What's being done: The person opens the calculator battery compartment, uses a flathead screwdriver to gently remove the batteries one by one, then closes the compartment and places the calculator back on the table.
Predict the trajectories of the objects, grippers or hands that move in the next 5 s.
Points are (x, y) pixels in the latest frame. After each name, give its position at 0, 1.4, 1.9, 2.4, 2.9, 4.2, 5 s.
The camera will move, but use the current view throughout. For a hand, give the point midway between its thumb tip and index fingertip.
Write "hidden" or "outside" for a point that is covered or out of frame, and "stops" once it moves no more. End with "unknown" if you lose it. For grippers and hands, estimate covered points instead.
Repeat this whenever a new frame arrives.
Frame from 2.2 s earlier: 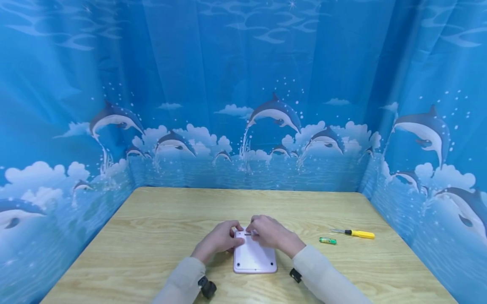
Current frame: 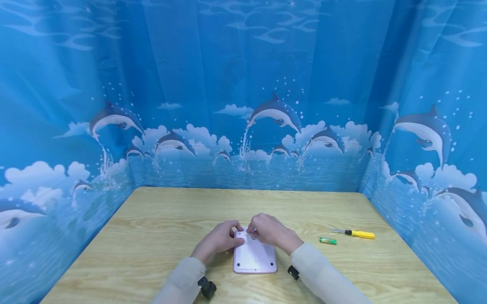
right hand: (249, 235) (250, 235) (251, 234) (251, 235) (250, 235) (264, 233) (264, 236)

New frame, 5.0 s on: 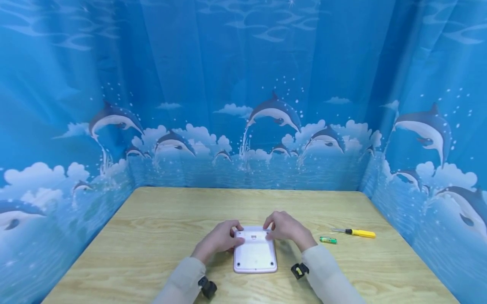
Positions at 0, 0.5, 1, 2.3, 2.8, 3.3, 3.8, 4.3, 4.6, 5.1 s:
pink and white calculator: (255, 249) (255, 250) (254, 249) (255, 249) (254, 249) (254, 249) (254, 247) (254, 245) (253, 241) (250, 237)
small white battery compartment cover: (253, 234) (253, 234) (253, 234) (253, 234) (253, 234) (253, 234) (254, 231) (255, 230) (256, 227) (255, 223)

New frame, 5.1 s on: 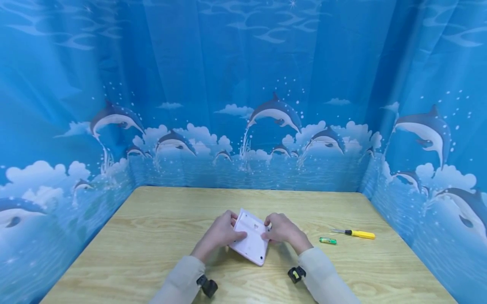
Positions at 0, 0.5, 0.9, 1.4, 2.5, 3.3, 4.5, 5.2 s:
left hand: (241, 229) (238, 224) (238, 222) (238, 221) (243, 222) (254, 228) (250, 228) (235, 225)
right hand: (263, 234) (259, 231) (258, 230) (258, 228) (258, 213) (256, 213) (264, 222) (262, 222)

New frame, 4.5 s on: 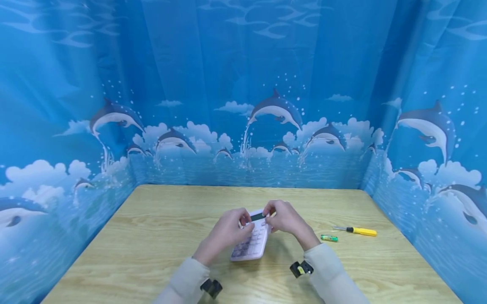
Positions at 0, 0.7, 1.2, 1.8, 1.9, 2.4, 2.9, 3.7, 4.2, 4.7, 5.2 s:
left hand: (251, 226) (236, 223) (237, 226) stops

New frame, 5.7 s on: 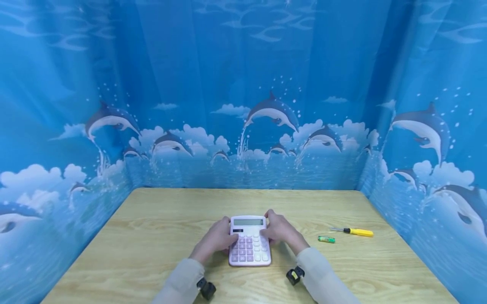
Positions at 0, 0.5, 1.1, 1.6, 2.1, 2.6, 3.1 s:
pink and white calculator: (249, 241) (249, 240) (249, 240) (249, 238) (247, 233) (243, 226) (239, 221)
left hand: (233, 230) (232, 231) (233, 231) (232, 229) (233, 226) (229, 220) (226, 218)
right hand: (262, 227) (262, 231) (260, 236) (259, 233) (258, 230) (253, 224) (250, 220)

